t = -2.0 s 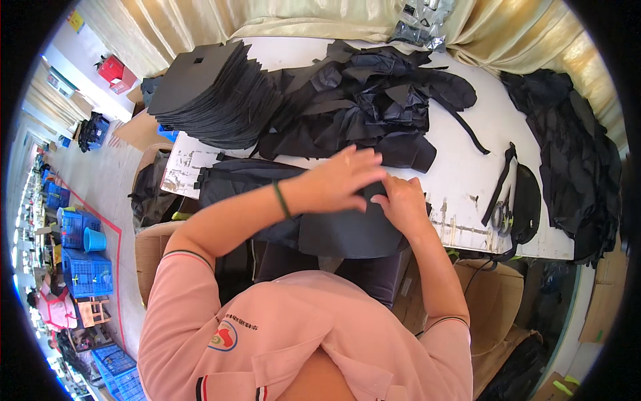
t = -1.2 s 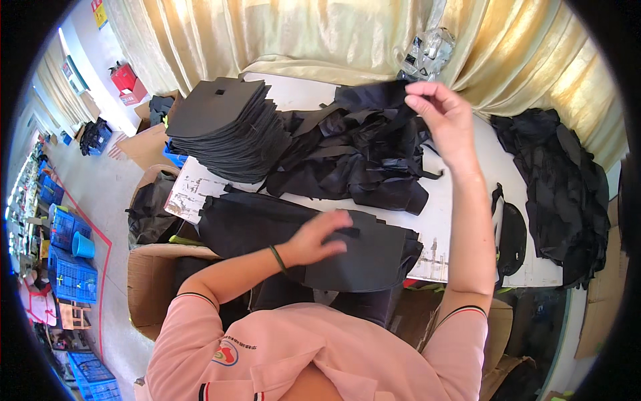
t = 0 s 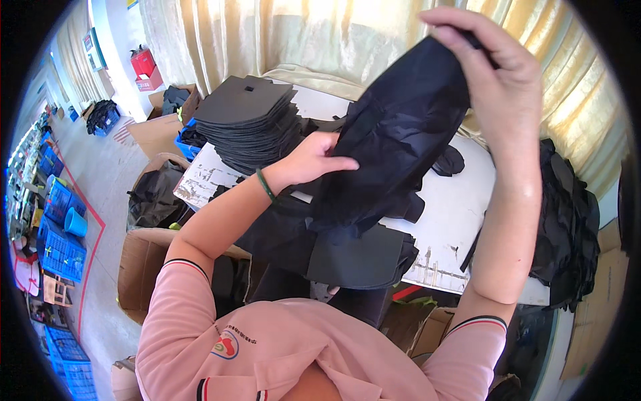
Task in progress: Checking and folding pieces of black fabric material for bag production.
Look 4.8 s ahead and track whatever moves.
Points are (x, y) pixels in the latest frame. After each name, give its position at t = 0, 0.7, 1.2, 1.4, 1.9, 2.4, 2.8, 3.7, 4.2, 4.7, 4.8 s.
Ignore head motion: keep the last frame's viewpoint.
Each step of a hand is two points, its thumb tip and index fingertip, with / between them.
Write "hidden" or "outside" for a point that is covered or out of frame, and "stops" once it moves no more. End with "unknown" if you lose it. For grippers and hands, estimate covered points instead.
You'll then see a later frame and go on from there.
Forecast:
black fabric piece with strap: (396, 135) (324, 240) (329, 255) (349, 243) (405, 169) (318, 248) (304, 242) (301, 242) (291, 239) (288, 231) (288, 231)
left hand: (355, 167)/(361, 155) (198, 213)/(194, 209) (234, 236)/(236, 224) (294, 252)/(315, 220) (311, 298)/(333, 283) (198, 250)/(198, 240) (229, 206)/(226, 196) (215, 188)/(210, 191) (288, 199)/(269, 203) (235, 129)/(237, 110) (235, 129)/(238, 111)
right hand: (445, 36)/(432, 18) (468, 231)/(473, 217) (449, 233)/(450, 214) (436, 176)/(425, 151) (526, 71)/(517, 41) (454, 218)/(458, 194) (403, 251)/(408, 237) unknown

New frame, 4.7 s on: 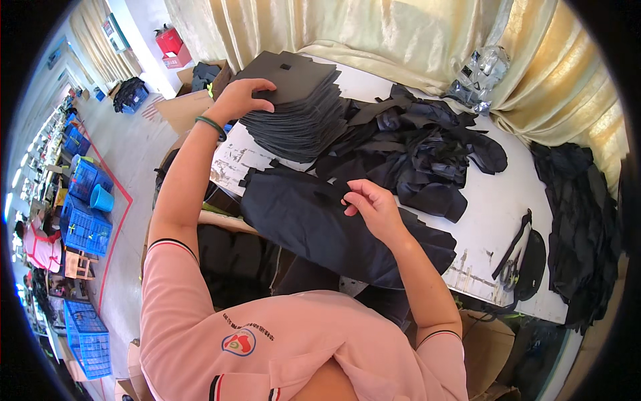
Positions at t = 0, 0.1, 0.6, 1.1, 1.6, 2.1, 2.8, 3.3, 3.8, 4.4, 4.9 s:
black fabric piece with strap: (325, 223) (326, 222) (341, 230) (355, 255) (398, 269) (317, 227) (329, 220) stops
black fabric piece with strap: hidden hidden hidden hidden hidden hidden hidden hidden (425, 190) (444, 133) (430, 129)
stiff black panel with slot: (282, 77) (283, 77) (303, 95) (350, 191) (342, 214) (385, 245) (385, 250) (385, 251) (391, 248) stops
left hand: (271, 108)/(273, 88) (271, 108)/(274, 89) (254, 134)/(258, 117) (296, 219)/(317, 198) (340, 193)/(345, 188) (212, 147)/(215, 149) (382, 237)/(394, 228) (384, 235)/(406, 224) (370, 276)/(399, 246) (393, 230)/(409, 195) (436, 107)/(438, 85)
right hand: (348, 196)/(345, 189) (345, 198)/(342, 191) (363, 164)/(365, 163) (363, 179)/(363, 176) (361, 206)/(347, 201) (407, 234)/(409, 219) (408, 242)/(417, 223) (409, 240)/(419, 223) (425, 208)/(433, 195) (470, 127)/(470, 123) (445, 110)/(462, 69)

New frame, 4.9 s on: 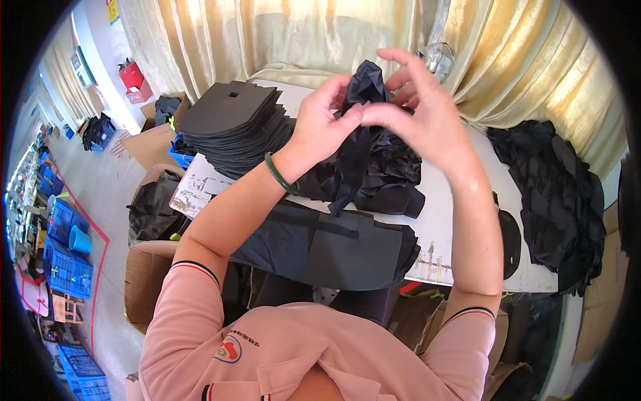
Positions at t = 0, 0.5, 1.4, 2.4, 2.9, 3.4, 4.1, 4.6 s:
black fabric piece with strap: (358, 130) (358, 136) (303, 165) (265, 253) (299, 244) (298, 241) (282, 239) (284, 239)
left hand: (365, 110)/(364, 89) (335, 124)/(336, 102) (297, 128)/(302, 112) (185, 215)/(190, 206) (226, 209)/(224, 203) (218, 197)/(217, 195) (247, 145)/(238, 118) (223, 137)/(221, 120)
right hand: (365, 110)/(379, 69) (386, 109)/(392, 98) (322, 174)/(330, 133) (359, 317)/(355, 308) (387, 244)/(386, 234) (344, 280)/(340, 243) (314, 205)/(309, 193) (307, 218)/(304, 214)

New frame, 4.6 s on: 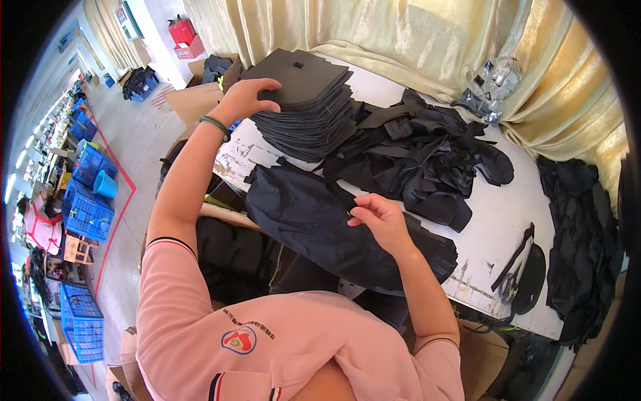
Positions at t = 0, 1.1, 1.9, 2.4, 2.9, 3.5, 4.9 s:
black fabric piece with strap: (329, 229) (340, 233) (395, 265) (303, 219) (322, 221) stops
stiff black panel with slot: (293, 77) (336, 120) (356, 220) (378, 245) (392, 254) (390, 255) (398, 256)
left hand: (277, 106)/(277, 87) (268, 161)/(281, 143) (348, 191)/(360, 185) (230, 136)/(233, 136) (336, 188)/(342, 167) (387, 239)/(407, 230) (364, 294)/(394, 266)
right hand: (355, 210)/(353, 205) (381, 157)/(384, 158) (394, 203)/(369, 192) (407, 230)/(403, 211) (413, 242)/(415, 216) (413, 244)/(419, 216) (475, 176)/(481, 169)

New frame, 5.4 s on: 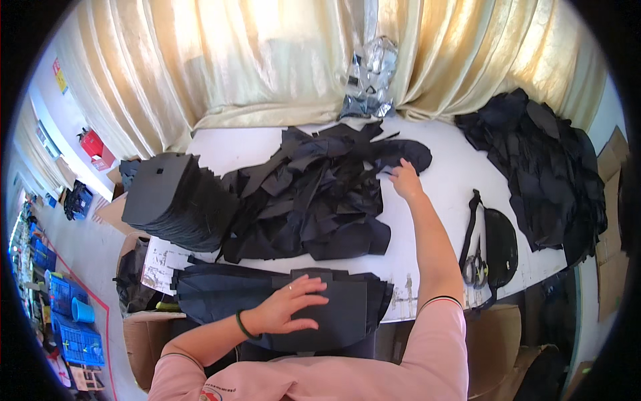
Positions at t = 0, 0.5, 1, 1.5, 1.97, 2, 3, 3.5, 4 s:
black fabric piece with strap: (389, 155) (384, 179) (382, 192) (387, 196) (395, 280) (386, 283) (262, 308) (252, 308) (233, 320)
left hand: (315, 328)/(324, 301) (305, 298)/(310, 284) (328, 301)/(332, 289) (351, 264)/(360, 248) (362, 212)/(372, 198) (349, 208)/(358, 195) (197, 291)/(186, 281) (177, 283)/(175, 277) (188, 250)/(179, 233)
right hand: (386, 177)/(389, 171) (372, 211)/(372, 206) (413, 216)/(422, 196) (420, 208)/(422, 205) (422, 317)/(419, 317) (424, 329)/(419, 332) (361, 290)/(358, 284) (316, 333)/(299, 301) (231, 286)/(225, 278)

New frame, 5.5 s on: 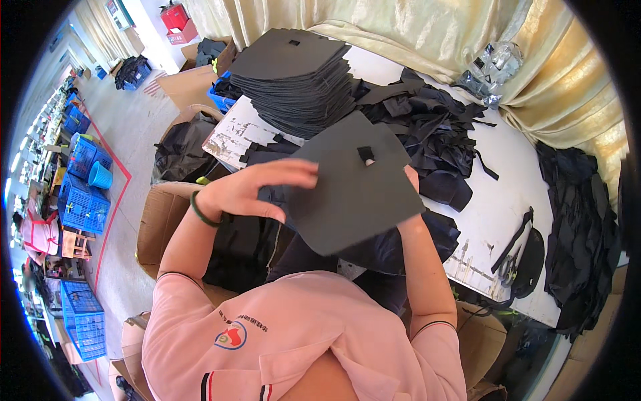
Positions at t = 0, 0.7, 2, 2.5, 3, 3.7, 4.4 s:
black fabric piece with strap: (376, 251) (405, 248) (306, 203) stops
black fabric piece with strap: hidden hidden hidden (440, 180) (399, 142) (447, 189) (346, 204)
stiff black panel with slot: (349, 185) (341, 197) (386, 233) (383, 240) (383, 240) (383, 240) hidden
left hand: (290, 205)/(312, 171) (325, 150)/(325, 147) (385, 219)/(411, 209) (367, 257)/(403, 232) (362, 156)/(375, 128) (365, 115)/(364, 102) (391, 154)/(387, 161)
right hand: (370, 169)/(368, 161) (383, 194)/(373, 170) (416, 224)/(419, 196) (422, 195)/(430, 181) (367, 184)/(379, 182) (531, 208)/(536, 206) (349, 273)/(342, 264)

